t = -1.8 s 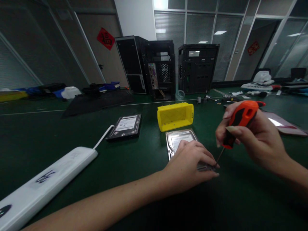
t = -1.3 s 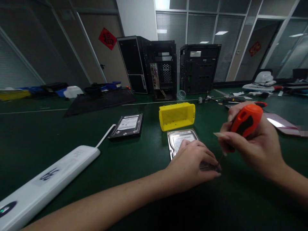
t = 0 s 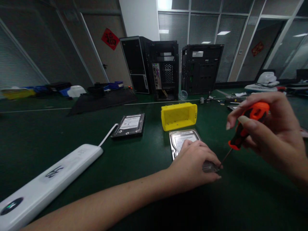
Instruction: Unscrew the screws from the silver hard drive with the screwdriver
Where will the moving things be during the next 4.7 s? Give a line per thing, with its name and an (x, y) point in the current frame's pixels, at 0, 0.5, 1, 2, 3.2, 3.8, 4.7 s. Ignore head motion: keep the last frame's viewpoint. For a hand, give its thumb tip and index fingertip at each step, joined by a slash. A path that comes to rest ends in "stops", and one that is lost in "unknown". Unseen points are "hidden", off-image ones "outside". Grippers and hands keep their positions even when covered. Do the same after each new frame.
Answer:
orange and black screwdriver: (245, 128) (243, 128) (248, 128) (253, 134) (251, 130) stops
right hand: (240, 126)/(244, 109) (258, 117)/(241, 106) (247, 122)/(245, 111) (251, 130)/(252, 120) (268, 123)/(254, 111) (249, 127)/(252, 111) (253, 123)/(256, 115)

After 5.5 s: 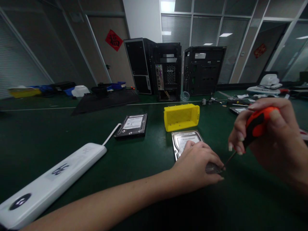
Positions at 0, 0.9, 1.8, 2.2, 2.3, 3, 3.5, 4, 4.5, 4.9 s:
orange and black screwdriver: (253, 130) (253, 131) (247, 127) (246, 126) (246, 126) (246, 123) (246, 125) (248, 123) stops
right hand: (268, 120)/(259, 113) (265, 122)/(255, 115) (264, 113)/(243, 103) (263, 110)/(242, 102) (263, 111)/(241, 102) (250, 119)/(247, 96) (261, 115)/(247, 107) (256, 116)/(252, 100) (257, 118)/(251, 107) (250, 122)/(253, 102)

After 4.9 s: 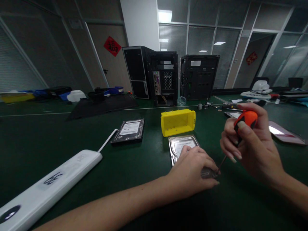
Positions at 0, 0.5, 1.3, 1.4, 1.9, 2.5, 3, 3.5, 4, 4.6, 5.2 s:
orange and black screwdriver: (241, 131) (239, 133) (239, 134) (239, 135) (239, 136) (242, 134) (240, 136) (241, 137) (245, 137) (247, 134) (244, 132)
right hand: (241, 128)/(242, 110) (249, 125)/(241, 117) (257, 122)/(241, 114) (255, 123)/(242, 116) (252, 126)/(245, 120) (245, 129)/(244, 117) (257, 125)/(240, 116) (252, 129)/(245, 121) (265, 125)/(244, 115) (255, 128)/(247, 119) (248, 127)/(242, 120)

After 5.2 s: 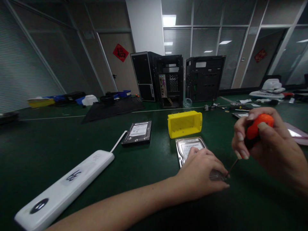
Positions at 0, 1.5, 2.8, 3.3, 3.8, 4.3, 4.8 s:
orange and black screwdriver: (254, 133) (251, 132) (246, 132) (233, 126) (237, 127) stops
silver hard drive: (196, 157) (196, 156) (195, 155) (188, 146) stops
left hand: (229, 189)/(231, 181) (231, 188)/(232, 183) (230, 187)/(232, 182) (216, 167)/(217, 162) (216, 168)/(218, 163) stops
right hand: (258, 128)/(252, 121) (259, 123)/(250, 115) (254, 124)/(246, 112) (238, 122)/(234, 111) (247, 121)/(240, 109) (245, 122)/(241, 111) (238, 122)/(238, 104)

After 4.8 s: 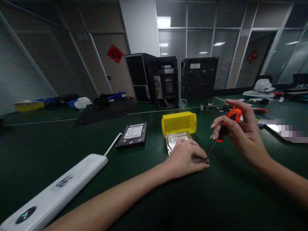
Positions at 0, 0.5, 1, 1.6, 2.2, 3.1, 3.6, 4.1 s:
orange and black screwdriver: (226, 126) (227, 127) (228, 126) (232, 125) (225, 130) stops
left hand: (208, 167)/(210, 164) (208, 167)/(210, 165) (207, 165)/(208, 162) (205, 162)/(208, 160) (206, 166)/(208, 162) (199, 146)/(202, 135) (169, 128)/(171, 128) (164, 131)/(170, 130)
right hand: (227, 122)/(227, 105) (235, 120)/(230, 111) (235, 118)/(231, 110) (237, 113)/(234, 113) (233, 125)/(222, 119) (232, 128)/(228, 121) stops

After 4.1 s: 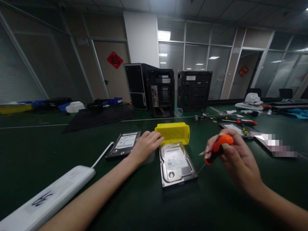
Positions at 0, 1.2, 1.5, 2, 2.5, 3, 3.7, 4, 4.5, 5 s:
orange and black screwdriver: (217, 150) (217, 146) (216, 146) (215, 145) (215, 144) (215, 142) (217, 139) (217, 139) (217, 140) (216, 132)
left hand: (159, 142)/(165, 141) (171, 136)/(171, 138) (171, 136)/(172, 137) (171, 136)/(172, 138) (172, 138)/(172, 140) (180, 138)/(182, 136) (189, 153)/(192, 152) (188, 156)/(192, 155) (186, 159)/(194, 158) (185, 157)/(193, 155)
right hand: (223, 146)/(220, 139) (223, 141)/(221, 134) (221, 139)/(220, 133) (221, 139)/(218, 133) (220, 137)/(218, 131) (220, 136)/(218, 126) (215, 137)/(211, 129) (216, 137)/(212, 129) (214, 138)/(211, 130) (216, 130)/(218, 120)

